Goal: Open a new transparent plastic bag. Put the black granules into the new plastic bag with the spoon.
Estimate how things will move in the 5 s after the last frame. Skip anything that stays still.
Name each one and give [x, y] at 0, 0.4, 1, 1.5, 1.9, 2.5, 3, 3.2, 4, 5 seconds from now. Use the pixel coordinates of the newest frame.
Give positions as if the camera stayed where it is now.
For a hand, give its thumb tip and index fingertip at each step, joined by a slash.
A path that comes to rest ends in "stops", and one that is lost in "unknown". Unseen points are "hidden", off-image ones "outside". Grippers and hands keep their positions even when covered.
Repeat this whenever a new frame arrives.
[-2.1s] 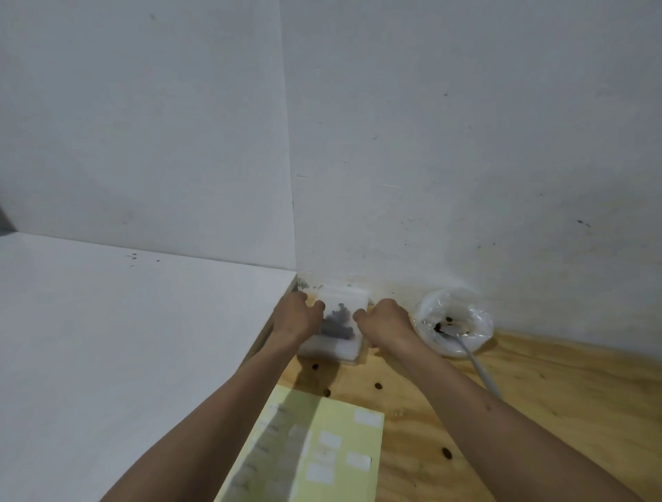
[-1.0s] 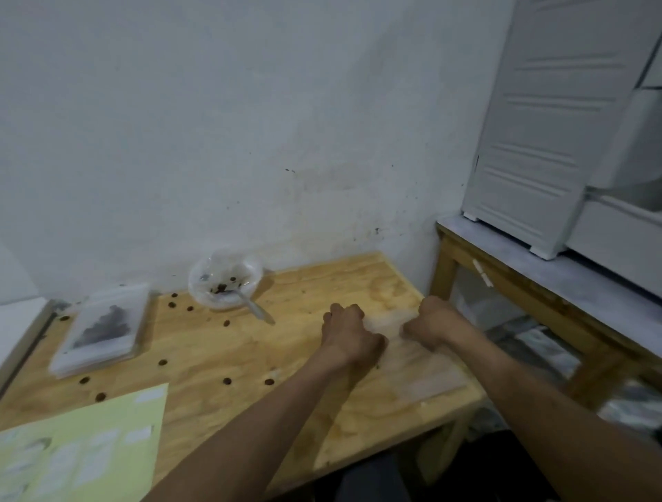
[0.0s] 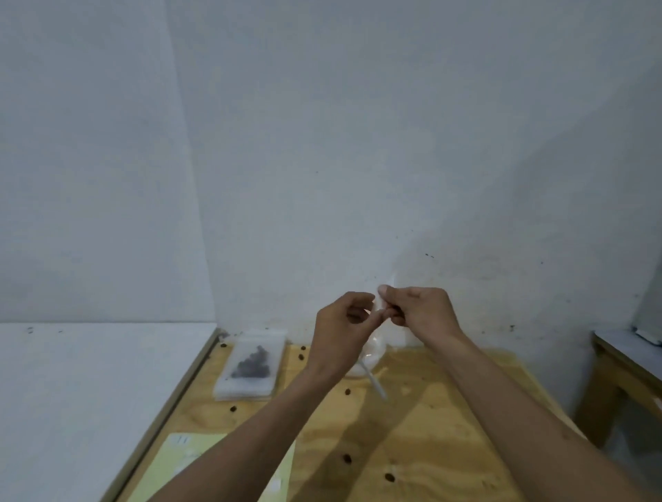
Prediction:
clear zip pouch: [380, 316] [353, 309] [346, 306] [352, 300] [344, 301] [349, 310] [318, 361] [319, 365] [312, 348] [313, 344]
metal spoon: [371, 379] [371, 379] [371, 379] [371, 379] [371, 379] [371, 379] [370, 381] [365, 349] [358, 338] [371, 328]
left hand: [388, 311]/[374, 304] [348, 302]/[354, 305] [337, 297]/[336, 315] [358, 329]/[342, 262] [351, 330]/[333, 272] [353, 329]/[341, 297] [348, 329]/[337, 334] [352, 328]/[335, 335] [331, 317]/[334, 325] [330, 316]/[333, 328]
right hand: [381, 287]/[383, 306] [353, 288]/[355, 304] [353, 291]/[362, 301] [363, 293]/[343, 288] [356, 289]/[362, 289] [345, 312]/[350, 317] [379, 388]/[354, 364] [370, 350]/[364, 345] [363, 333]/[360, 334] [383, 326]/[383, 342]

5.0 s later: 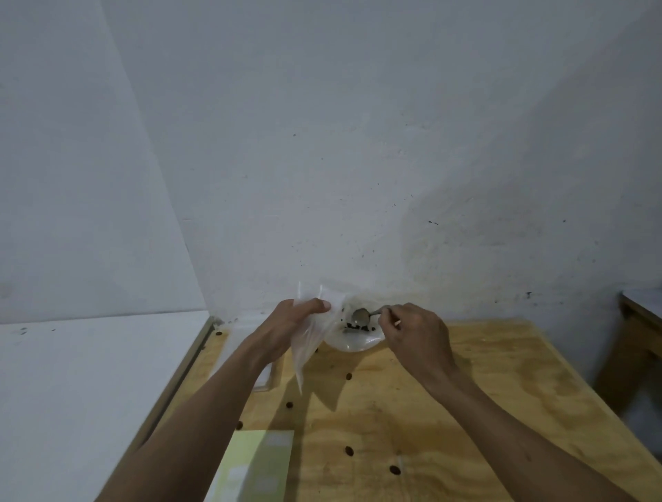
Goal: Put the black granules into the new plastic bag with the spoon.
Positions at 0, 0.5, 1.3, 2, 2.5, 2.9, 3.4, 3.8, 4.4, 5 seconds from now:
clear zip pouch: [311, 336] [335, 323] [332, 364] [325, 373] [324, 352] [314, 353] [308, 364] [307, 363] [302, 369] [305, 376]
metal spoon: [376, 313] [392, 328] [376, 330] [380, 325] [387, 336] [395, 338] [407, 331] [405, 319] [363, 297] [387, 332]
left hand: [328, 304]/[332, 317] [360, 294]/[357, 305] [360, 335]/[351, 333] [359, 341]/[347, 336] [366, 335]/[342, 330] [350, 339]/[344, 328] [345, 355]/[332, 349] [345, 355]/[330, 318] [340, 354]/[316, 317] [346, 363]/[330, 343]
right hand: [389, 312]/[389, 329] [412, 314]/[414, 337] [391, 325]/[396, 348] [397, 315]/[399, 335] [409, 325]/[402, 352] [420, 334]/[405, 350] [437, 326]/[424, 346] [443, 308]/[429, 329] [390, 273]/[397, 297] [407, 345]/[409, 351]

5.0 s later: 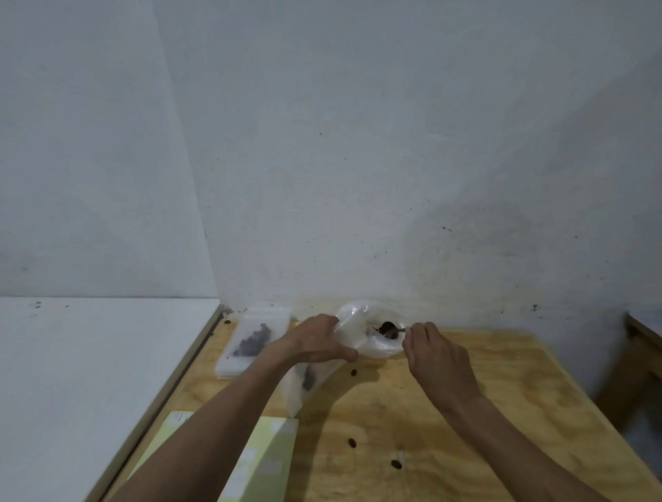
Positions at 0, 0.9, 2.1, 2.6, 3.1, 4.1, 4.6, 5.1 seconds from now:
clear zip pouch: [316, 367] [310, 356] [309, 364] [343, 329] [315, 351] [314, 354] [325, 351] [334, 338]
metal spoon: [400, 330] [406, 336] [388, 325] [396, 339] [402, 335] [381, 281] [393, 332] [398, 345]
left hand: [357, 358]/[341, 338] [358, 353]/[340, 331] [353, 360]/[338, 340] [385, 323]/[368, 302] [354, 343]/[340, 319] [349, 338]/[327, 307] [367, 327]/[356, 320] [364, 308]/[355, 314]
right hand: [417, 346]/[419, 352] [434, 337]/[415, 353] [407, 353]/[409, 353] [417, 336]/[405, 356] [428, 339]/[411, 354] [404, 267]/[412, 295] [412, 322]/[411, 348] [417, 341]/[408, 364]

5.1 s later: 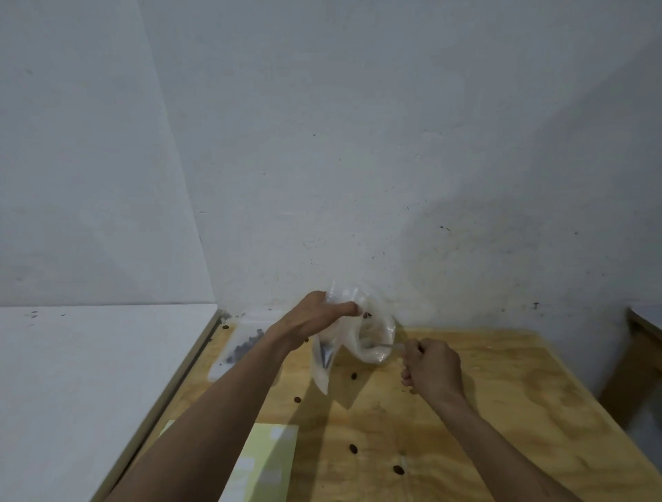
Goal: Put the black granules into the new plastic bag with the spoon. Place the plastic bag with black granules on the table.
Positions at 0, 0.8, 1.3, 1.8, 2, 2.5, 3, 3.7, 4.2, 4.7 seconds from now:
clear zip pouch: [330, 342] [321, 358] [316, 356] [319, 339] [324, 341] [371, 362] [367, 354] [352, 345] [325, 343] [310, 330]
metal spoon: [394, 347] [410, 330] [405, 312] [411, 336] [436, 346] [464, 400] [456, 395] stops
left hand: [360, 310]/[351, 316] [365, 339]/[348, 321] [354, 322]/[319, 304] [350, 295]/[325, 296] [357, 298]/[329, 299] [415, 322]/[364, 299] [357, 294]/[366, 300] [357, 287]/[360, 295] [319, 280]/[323, 285] [294, 278]/[295, 280]
right hand: [414, 342]/[405, 366] [443, 324]/[426, 345] [432, 304]/[433, 330] [436, 361]/[430, 350] [452, 371]/[452, 355] [468, 435]/[474, 419] [405, 326]/[400, 330] [369, 297]/[369, 302] [358, 303]/[370, 321] [335, 307]/[339, 316]

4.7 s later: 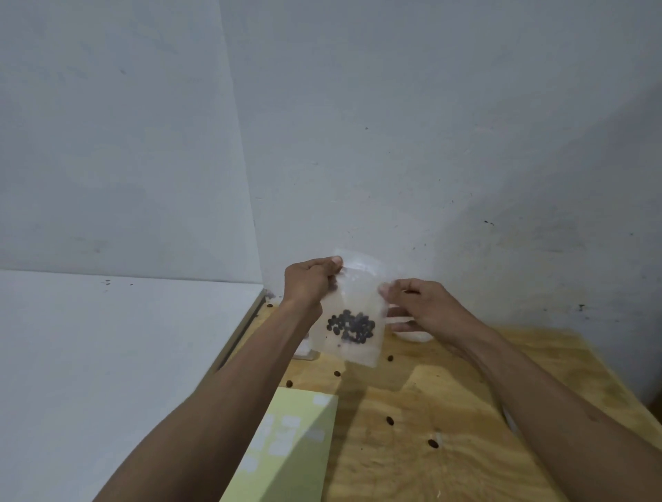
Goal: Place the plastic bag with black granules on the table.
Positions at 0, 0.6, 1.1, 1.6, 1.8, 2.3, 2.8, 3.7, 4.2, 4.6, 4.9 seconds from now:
clear zip pouch: [354, 309] [250, 314] [209, 344] [247, 333] [278, 320] [308, 314] [318, 314] [324, 321] [354, 306] [459, 307] [552, 349]
small white label sticker: hidden hidden hidden [250, 312] [274, 289] [308, 285] [316, 288] [327, 292] [351, 277] [457, 277] [544, 319]
left hand: [340, 261]/[341, 263] [234, 307]/[238, 301] [200, 314]/[207, 309] [244, 300]/[251, 303] [272, 290]/[279, 292] [303, 284]/[313, 287] [315, 290]/[320, 291] [323, 298]/[323, 305] [343, 283]/[344, 294] [437, 320]/[420, 289] [546, 374]/[523, 351]
right hand: [380, 289]/[382, 298] [297, 353]/[297, 361] [254, 403]/[262, 412] [268, 312]/[277, 316] [290, 289]/[297, 293] [317, 285]/[322, 288] [324, 284]/[349, 264] [343, 286]/[353, 308] [369, 310]/[368, 314] [467, 309]/[482, 295] [561, 348]/[577, 332]

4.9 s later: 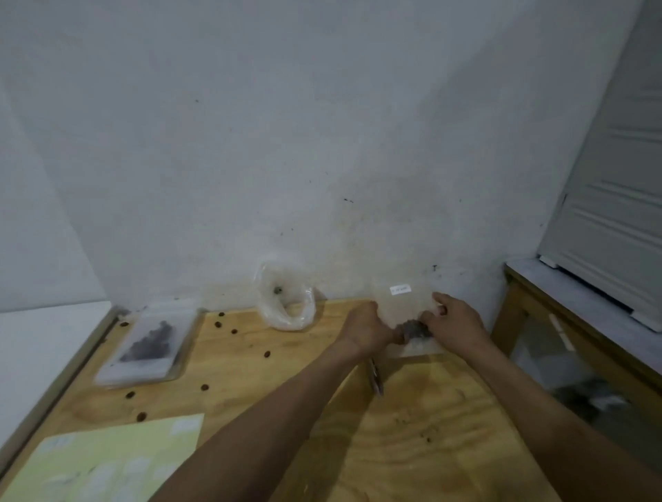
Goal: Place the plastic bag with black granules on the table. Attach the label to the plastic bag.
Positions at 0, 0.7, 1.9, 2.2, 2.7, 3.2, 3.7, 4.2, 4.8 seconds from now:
clear zip pouch with black granules: [150, 344] [150, 344] [172, 340] [171, 330] [146, 317] [61, 351] [53, 368] [65, 367] [152, 349]
clear zip pouch: [407, 316] [422, 320] [377, 332] stops
small white label sticker: [400, 289] [416, 303] [386, 311] stops
small white label sticker: hidden hidden hidden hidden hidden hidden [70, 482] [61, 403] [142, 315]
left hand: [410, 337]/[393, 320] [428, 338]/[403, 329] [153, 350]/[143, 360] [153, 336]/[129, 332] [107, 299]/[111, 302] outside/[5, 344] outside [13, 360]/[18, 351] [122, 312]/[138, 316]
right hand: [421, 310]/[434, 293] [442, 324]/[446, 324] [189, 343]/[200, 359] [195, 338]/[191, 336] [178, 323]/[177, 321] [71, 469]/[104, 454] [80, 466]/[87, 473] [70, 390]/[80, 407] [148, 303]/[156, 314]

